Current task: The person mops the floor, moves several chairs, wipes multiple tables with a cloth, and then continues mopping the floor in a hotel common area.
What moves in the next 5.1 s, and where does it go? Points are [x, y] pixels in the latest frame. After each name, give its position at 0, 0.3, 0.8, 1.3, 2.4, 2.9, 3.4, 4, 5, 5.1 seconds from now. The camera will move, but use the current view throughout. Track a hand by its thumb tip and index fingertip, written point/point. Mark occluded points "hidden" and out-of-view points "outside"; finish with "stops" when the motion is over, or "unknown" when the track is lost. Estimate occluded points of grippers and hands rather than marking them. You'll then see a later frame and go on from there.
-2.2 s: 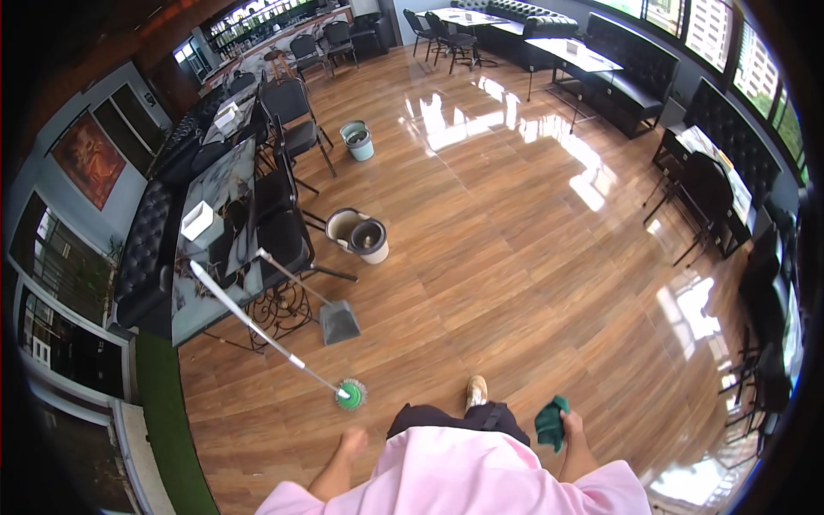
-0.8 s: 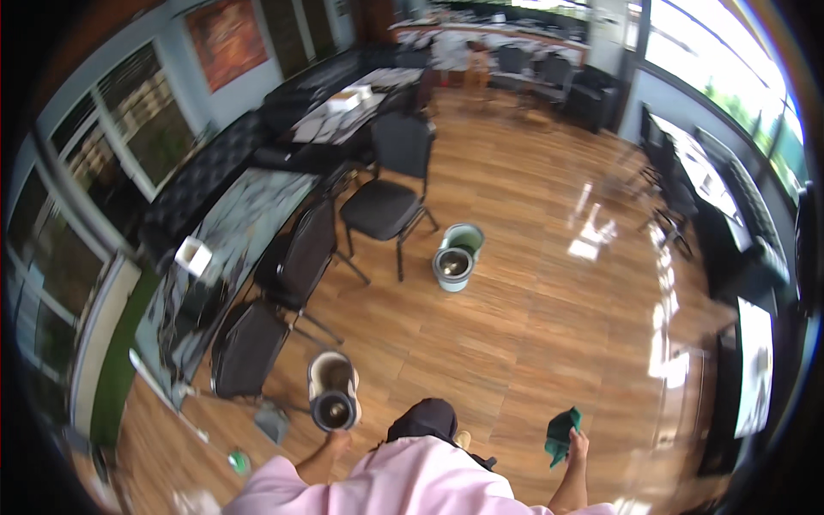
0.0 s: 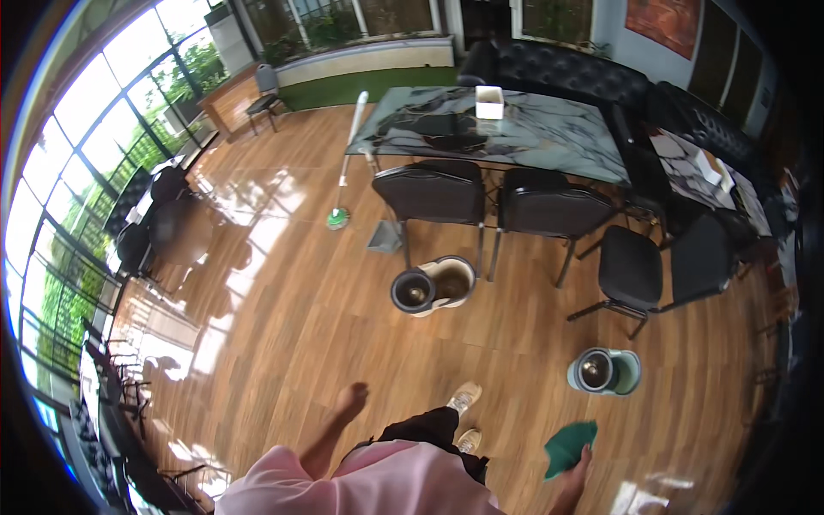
green cleaning cloth: [568, 447] [507, 369] [370, 248] [412, 111] [394, 125] stops
spin mop with white handle and green head: [346, 160] [346, 160] [346, 160] [346, 160] [311, 141] [265, 111] [233, 136] [219, 138] [238, 119] [239, 113]
left hand: [366, 391]/[366, 387] [311, 427]/[315, 425] [254, 369]/[254, 371] [235, 342]/[236, 341] [219, 180]/[220, 182] [241, 111]/[243, 112] [225, 101]/[224, 102] [215, 103]/[216, 105] [227, 95]/[228, 95] [229, 91]/[230, 91]
right hand: [590, 445]/[580, 436] [525, 362]/[519, 357] [365, 222]/[363, 226] [406, 101]/[422, 97] [298, 97]/[301, 96] [232, 86]/[235, 86] [229, 90]/[230, 88] [274, 82]/[275, 83] [270, 60]/[273, 57] [268, 63]/[271, 62]

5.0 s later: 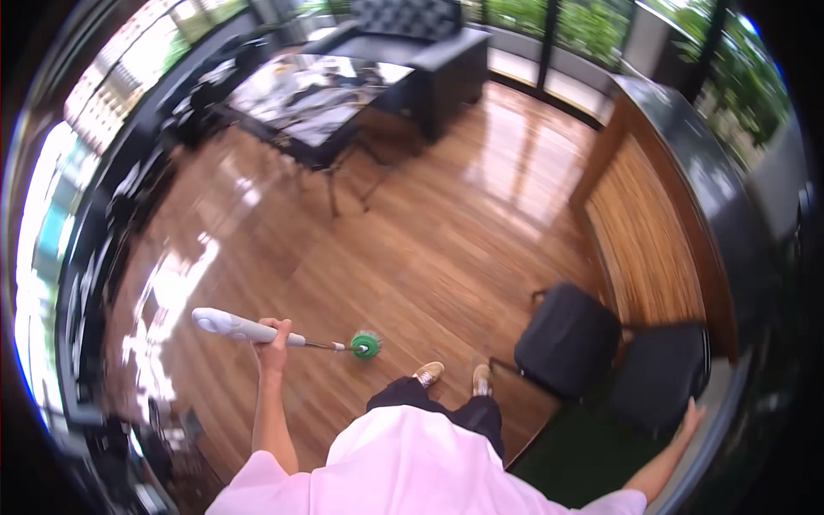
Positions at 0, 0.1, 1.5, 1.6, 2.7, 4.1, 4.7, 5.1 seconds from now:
spin mop with white handle and green head: [291, 339] [271, 356] [198, 445] [196, 444] [124, 379] [148, 345] [126, 315] [131, 341]
black padded chair: [605, 359] [586, 351] [377, 287] [364, 284] [174, 245] [204, 247] [217, 260] [194, 238]
left hand: [287, 324]/[281, 330] [277, 342]/[270, 349] [156, 432]/[161, 438] [153, 429]/[158, 435] [106, 353]/[106, 358] [134, 328]/[135, 333] [129, 310]/[128, 312] [126, 327]/[127, 329]
right hand: [693, 397]/[703, 403] [692, 378]/[697, 382] [293, 196]/[296, 207] [277, 193]/[280, 204] [144, 214]/[147, 217] [166, 241]/[176, 238] [174, 244]/[182, 241] [152, 242]/[159, 238]

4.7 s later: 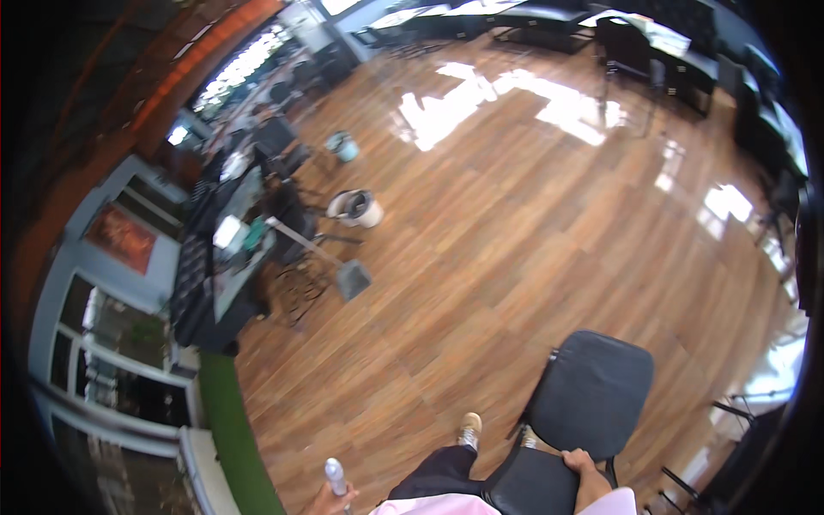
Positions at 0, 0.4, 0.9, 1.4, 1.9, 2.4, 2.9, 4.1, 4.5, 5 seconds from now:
spin mop with white handle and green head: [341, 492] [345, 411] [352, 289] [355, 193] [372, 119] [388, 78] [393, 68] [402, 32] hidden hidden
black padded chair: [573, 422] [601, 358] [576, 233] [520, 138] [482, 73] [466, 48] [448, 30] [465, 33] [456, 11] outside
left hand: [358, 489]/[351, 490] [366, 411]/[364, 411] [357, 277]/[354, 279] [363, 185]/[360, 188] [379, 115]/[378, 117] [391, 77]/[389, 77] [397, 67]/[396, 68] [404, 33]/[402, 33] [410, 33]/[408, 34] [432, 27]/[432, 27]
right hand: [568, 453]/[574, 458] [590, 400]/[598, 407] [565, 279]/[571, 291] [517, 172]/[521, 184] [489, 99]/[497, 107] [475, 67]/[479, 72] [458, 47]/[461, 51] [475, 36]/[479, 40] [458, 13]/[463, 20] [446, 10]/[448, 10]

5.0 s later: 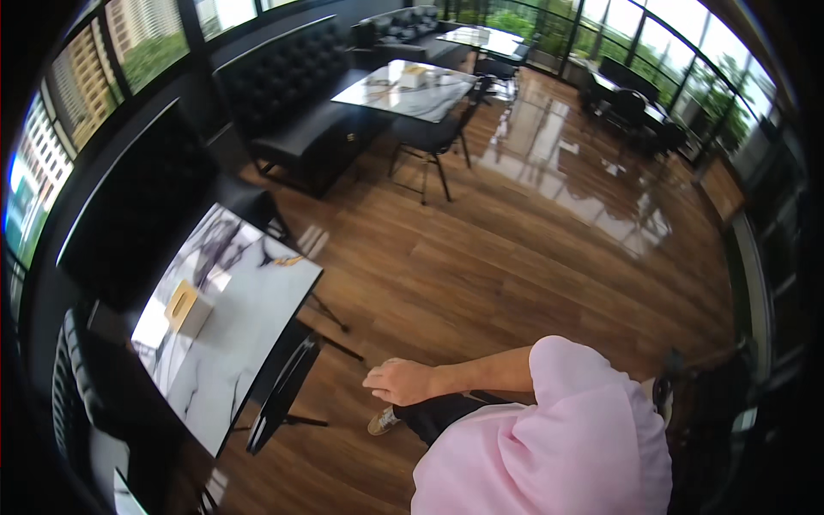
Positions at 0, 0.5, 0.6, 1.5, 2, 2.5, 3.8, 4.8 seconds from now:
spin mop with white handle and green head: hidden hidden hidden [688, 267] [730, 258] [746, 254] [742, 202] [727, 171]
left hand: [387, 472]/[383, 475] [501, 405]/[493, 405] [525, 392]/[517, 391] [680, 285]/[682, 283] [703, 265]/[704, 262] [682, 248]/[684, 250] [715, 216]/[715, 218] [726, 180]/[725, 177]
right hand: [380, 396]/[371, 387] [588, 390]/[586, 390] [604, 389]/[602, 390] [713, 279]/[700, 285] [737, 275]/[730, 278] [749, 265]/[747, 266] [747, 211]/[745, 213] [737, 176]/[735, 175]

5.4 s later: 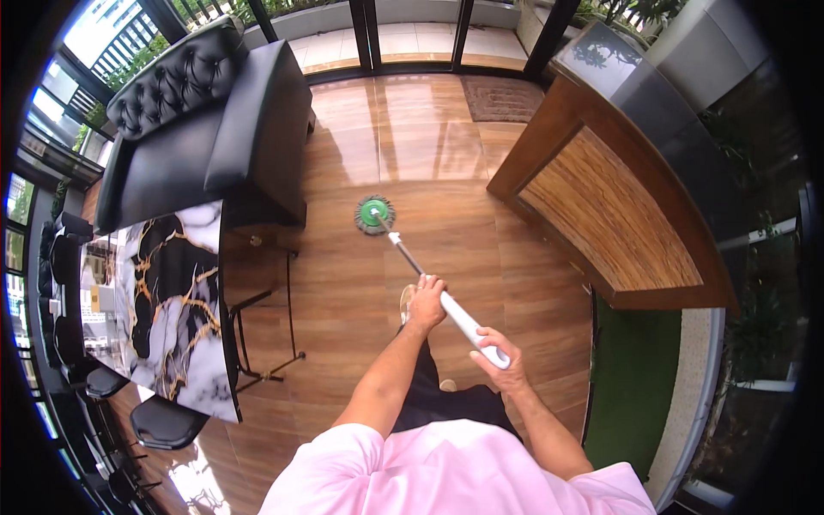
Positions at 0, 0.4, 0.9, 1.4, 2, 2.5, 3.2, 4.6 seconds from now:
spin mop with white handle and green head: [430, 285] [387, 202] [558, 235] [493, 252] [542, 277] [524, 310] [456, 344] [635, 392]
left hand: [449, 298]/[443, 288] [393, 224]/[388, 210] [569, 261]/[569, 251] [489, 272]/[485, 268] [532, 295]/[531, 287] [525, 322]/[527, 309] [448, 346]/[441, 340] [622, 398]/[627, 394]
right hand: [470, 356]/[477, 345] [431, 229]/[438, 218] [653, 266]/[648, 264] [562, 276]/[567, 268] [627, 295]/[621, 291] [623, 341]/[615, 338] [526, 379]/[532, 369] [678, 439]/[676, 436]

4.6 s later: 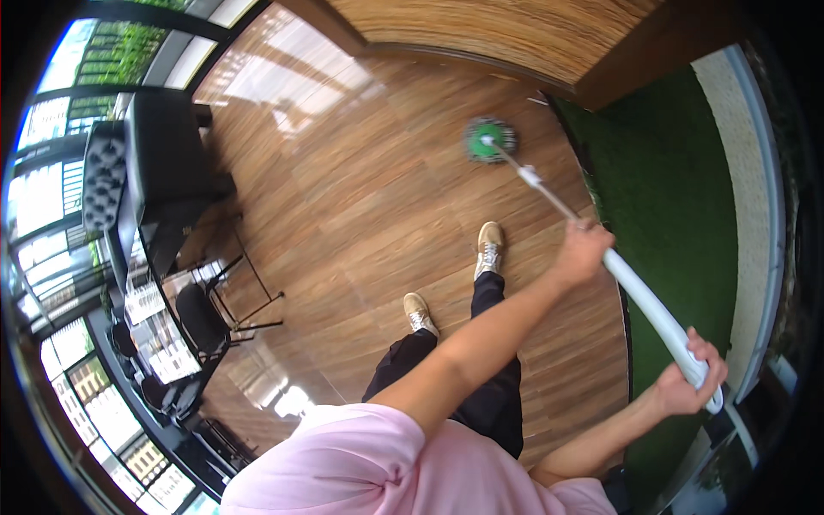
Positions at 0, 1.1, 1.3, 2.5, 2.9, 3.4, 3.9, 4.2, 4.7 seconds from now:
spin mop with white handle and green head: [592, 241] [342, 272] [278, 306] [514, 335] [594, 350] [465, 368] [596, 372] [364, 411] [325, 432]
left hand: [586, 253]/[595, 244] [379, 262]/[373, 258] [307, 290]/[301, 287] [535, 325]/[533, 318] [587, 349]/[595, 336] [478, 348]/[471, 337] [605, 378]/[609, 368] [396, 386]/[389, 384] [354, 418]/[340, 412]
right hand: [708, 364]/[703, 355] [413, 325]/[420, 317] [301, 337]/[303, 335] [621, 434]/[618, 429] [670, 454]/[664, 446] [559, 426]/[564, 420] [672, 475]/[663, 465] [417, 472]/[423, 468] [345, 484]/[346, 480]

